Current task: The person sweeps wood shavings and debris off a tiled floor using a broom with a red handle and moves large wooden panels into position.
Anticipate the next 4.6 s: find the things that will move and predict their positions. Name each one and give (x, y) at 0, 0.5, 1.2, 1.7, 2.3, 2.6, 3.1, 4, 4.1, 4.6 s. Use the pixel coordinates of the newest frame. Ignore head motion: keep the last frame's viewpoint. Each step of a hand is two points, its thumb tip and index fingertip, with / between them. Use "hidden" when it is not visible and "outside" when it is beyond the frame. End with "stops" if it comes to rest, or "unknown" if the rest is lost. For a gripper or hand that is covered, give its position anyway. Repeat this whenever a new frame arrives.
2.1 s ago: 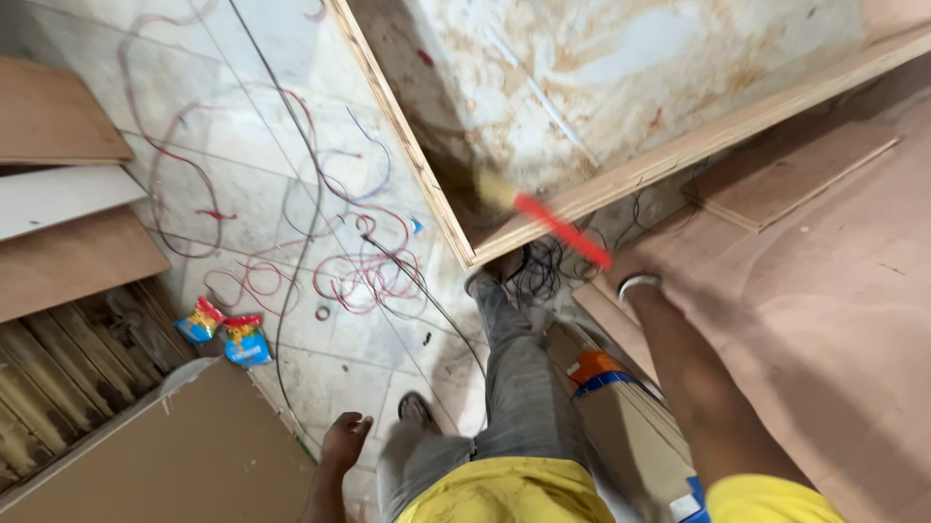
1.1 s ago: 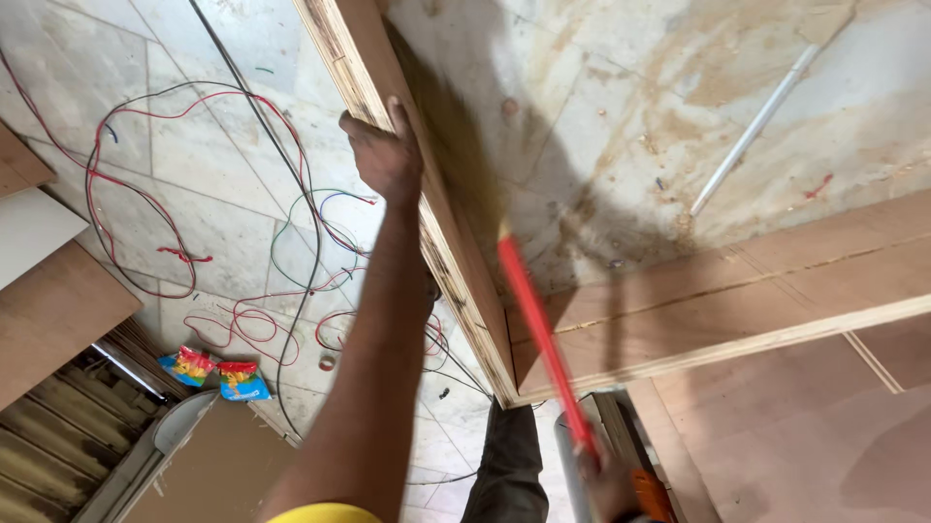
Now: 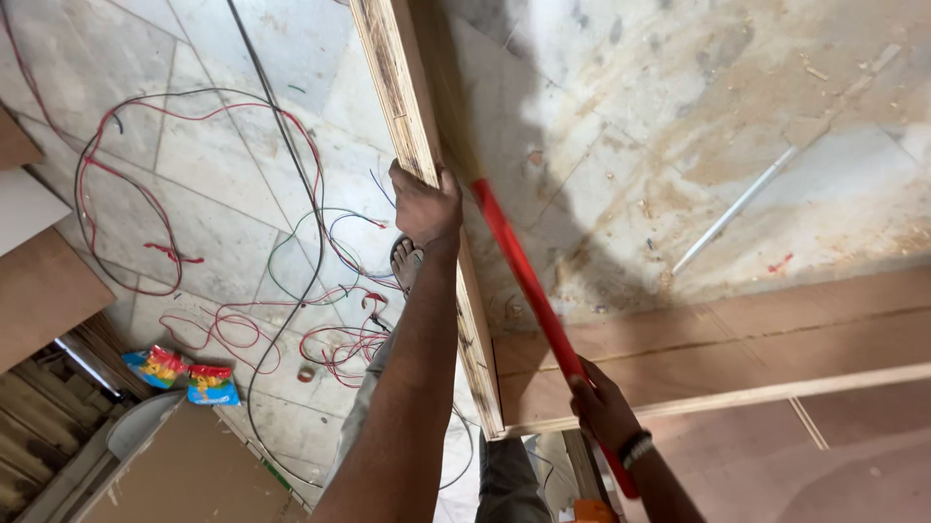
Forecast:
grass broom with red handle: (487, 200) (455, 49) outside outside outside hidden outside hidden hidden outside
left hand: (442, 170)/(396, 165) (305, 246)/(291, 238) (372, 210)/(356, 199) (531, 62)/(496, 60) outside outside outside outside outside outside
right hand: (577, 356)/(571, 340) (519, 276)/(515, 268) outside/(506, 19) outside outside outside outside unknown

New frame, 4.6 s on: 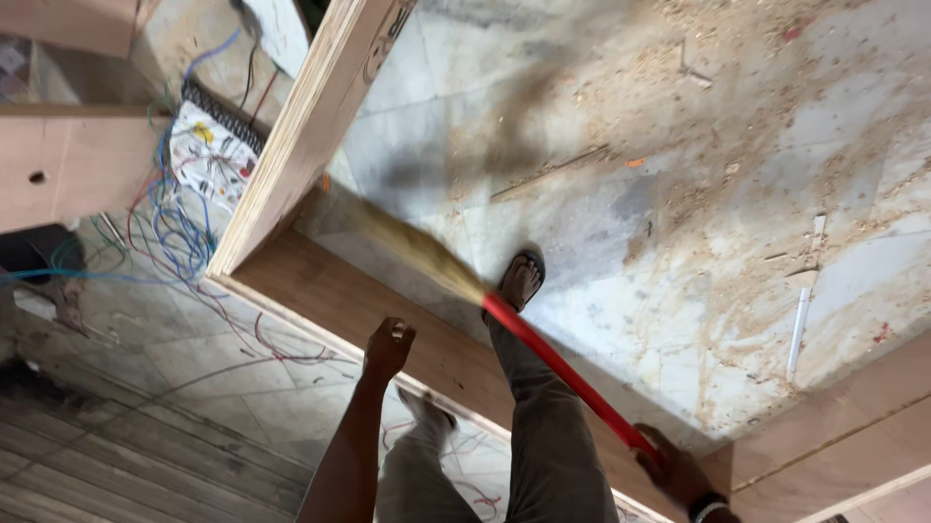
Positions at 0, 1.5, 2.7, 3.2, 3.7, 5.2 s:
grass broom with red handle: (498, 308) (627, 204) hidden (738, 129) (553, 377) (737, 415)
left hand: (414, 327)/(402, 319) (468, 353)/(461, 340) unknown
right hand: (627, 438)/(631, 405) (617, 395)/(605, 391) unknown

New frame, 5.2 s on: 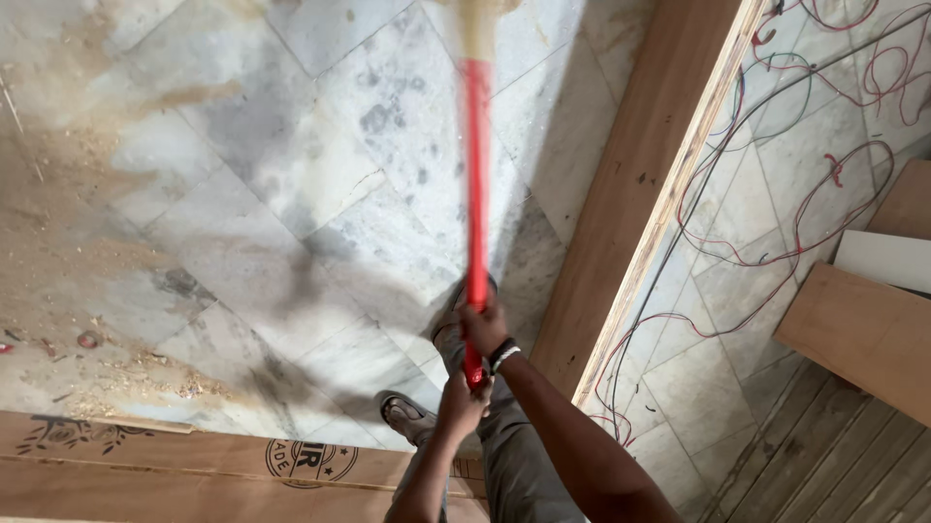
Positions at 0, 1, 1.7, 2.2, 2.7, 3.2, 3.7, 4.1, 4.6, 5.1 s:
grass broom with red handle: (476, 80) (575, 34) outside outside outside (461, 25) outside outside outside outside
left hand: (493, 379)/(488, 373) (492, 254)/(485, 252) (461, 228)/(452, 223) (541, 282)/(532, 283) (454, 209)/(444, 210) (397, 247)/(401, 255) (78, 58)/(80, 59) (120, 213)/(126, 224) (84, 79)/(63, 78) (20, 70)/outside
right hand: (459, 303)/(461, 301) (498, 172)/(495, 181) (475, 128)/(477, 134) (468, 149)/(471, 132) (336, 103)/(342, 99) (419, 182)/(424, 185) outside (145, 89)/(163, 97) (153, 56)/(160, 48) (112, 45)/(118, 49)

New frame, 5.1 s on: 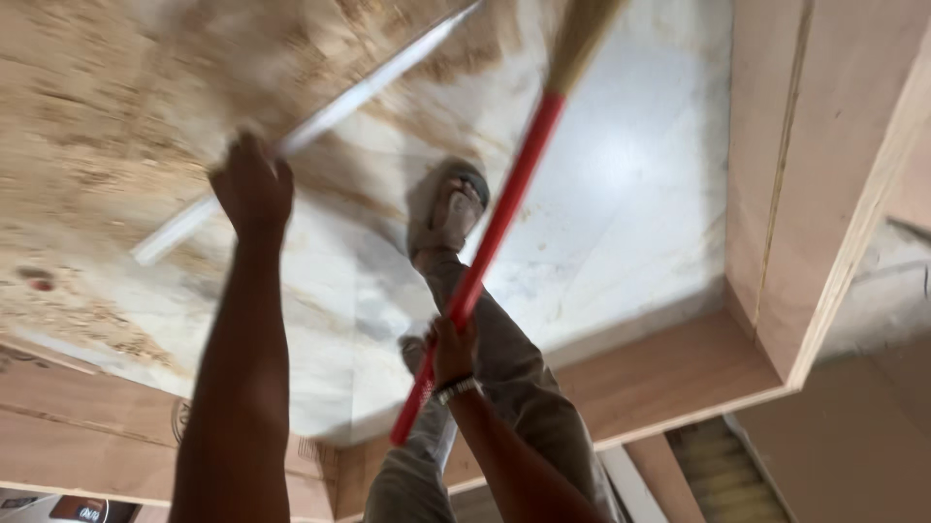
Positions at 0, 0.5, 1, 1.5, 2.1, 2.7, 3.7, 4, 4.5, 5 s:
grass broom with red handle: (550, 108) (391, 89) (395, 280) (374, 404) (432, 439) (297, 440) (182, 498) (273, 508) outside (75, 471)
long white strip: (308, 131) (115, 323) (154, 432) (183, 439) (201, 467) (233, 495) (328, 500) (320, 495) (261, 475) (143, 452)
left hand: (280, 159)/(257, 143) (192, 370)/(157, 358) (185, 454)/(158, 441) (205, 476)/(183, 463) (236, 522)/(215, 512) outside outside outside outside outside
right hand: (437, 317)/(439, 322) (363, 339)/(358, 335) (336, 406)/(337, 413) (319, 512)/(317, 509) outside/(427, 522) outside/(428, 522) outside outside outside outside/(224, 513)

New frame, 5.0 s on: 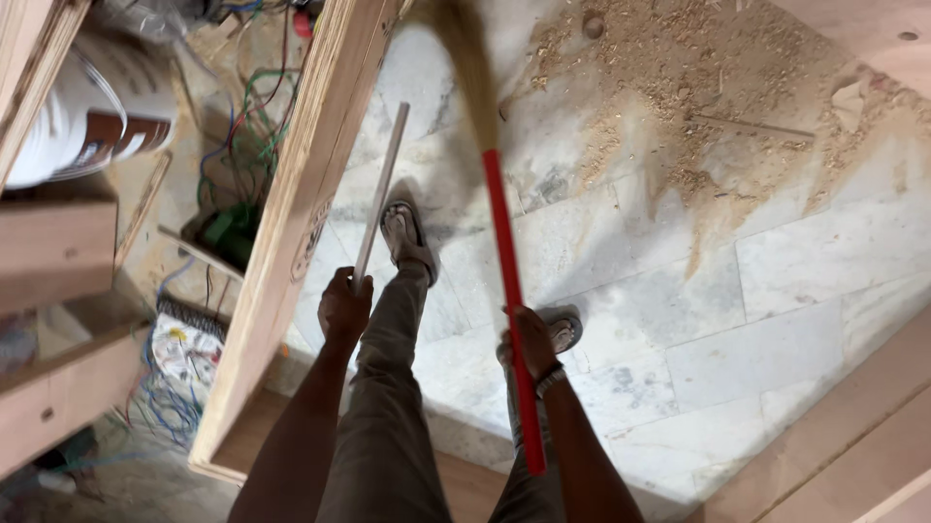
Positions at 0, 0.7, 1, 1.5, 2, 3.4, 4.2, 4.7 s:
grass broom with red handle: (492, 164) (528, 105) (561, 103) (574, 92) (555, 148) outside (513, 28) (578, 38)
short wooden stick: (392, 56) (392, 56) (392, 56) (452, 56) (395, 186) (341, 231) (344, 240) (348, 226)
left hand: (371, 279)/(356, 275) (358, 239)/(335, 226) (433, 55)/(410, 29) (464, 86)/(451, 86) (384, 215)/(378, 216) (317, 267)/(318, 269) (321, 275)/(322, 277) (327, 262)/(327, 265)
right hand: (518, 315)/(505, 316) (454, 271)/(449, 277) (518, 251)/(512, 263) (547, 214)/(543, 226) (595, 306)/(579, 308) (391, 153)/(367, 156) (445, 185)/(424, 182) (519, 145)/(498, 144)

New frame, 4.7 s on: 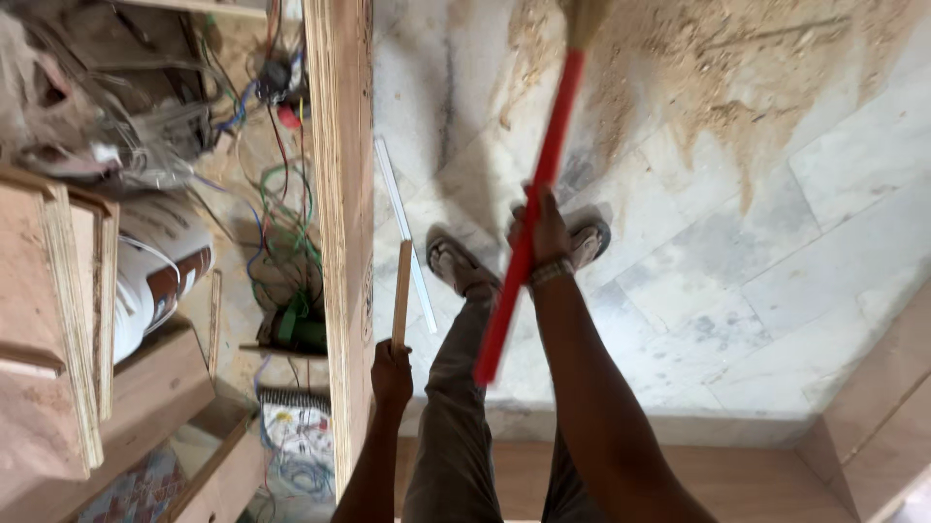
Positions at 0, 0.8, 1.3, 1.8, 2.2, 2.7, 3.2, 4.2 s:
grass broom with red handle: (573, 64) (658, 139) (569, 272) (655, 279) (734, 215) (705, 318) (828, 252) (778, 175)
short wooden stick: (402, 298) (415, 272) (457, 283) (491, 275) (525, 269) (588, 244) (606, 208) (461, 116)
left hand: (400, 349)/(400, 348) (403, 322)/(401, 322) (434, 326)/(430, 324) (471, 320)/(464, 321) (503, 316)/(494, 314) (567, 288)/(556, 287) (575, 249)/(560, 250) (425, 169)/(415, 167)
right hand: (547, 189)/(524, 191) (635, 279)/(626, 280) (613, 373)/(615, 360) (690, 420)/(693, 400) (774, 328)/(779, 317) (767, 436)/(768, 419) (824, 419)/(805, 409) (688, 257)/(663, 246)

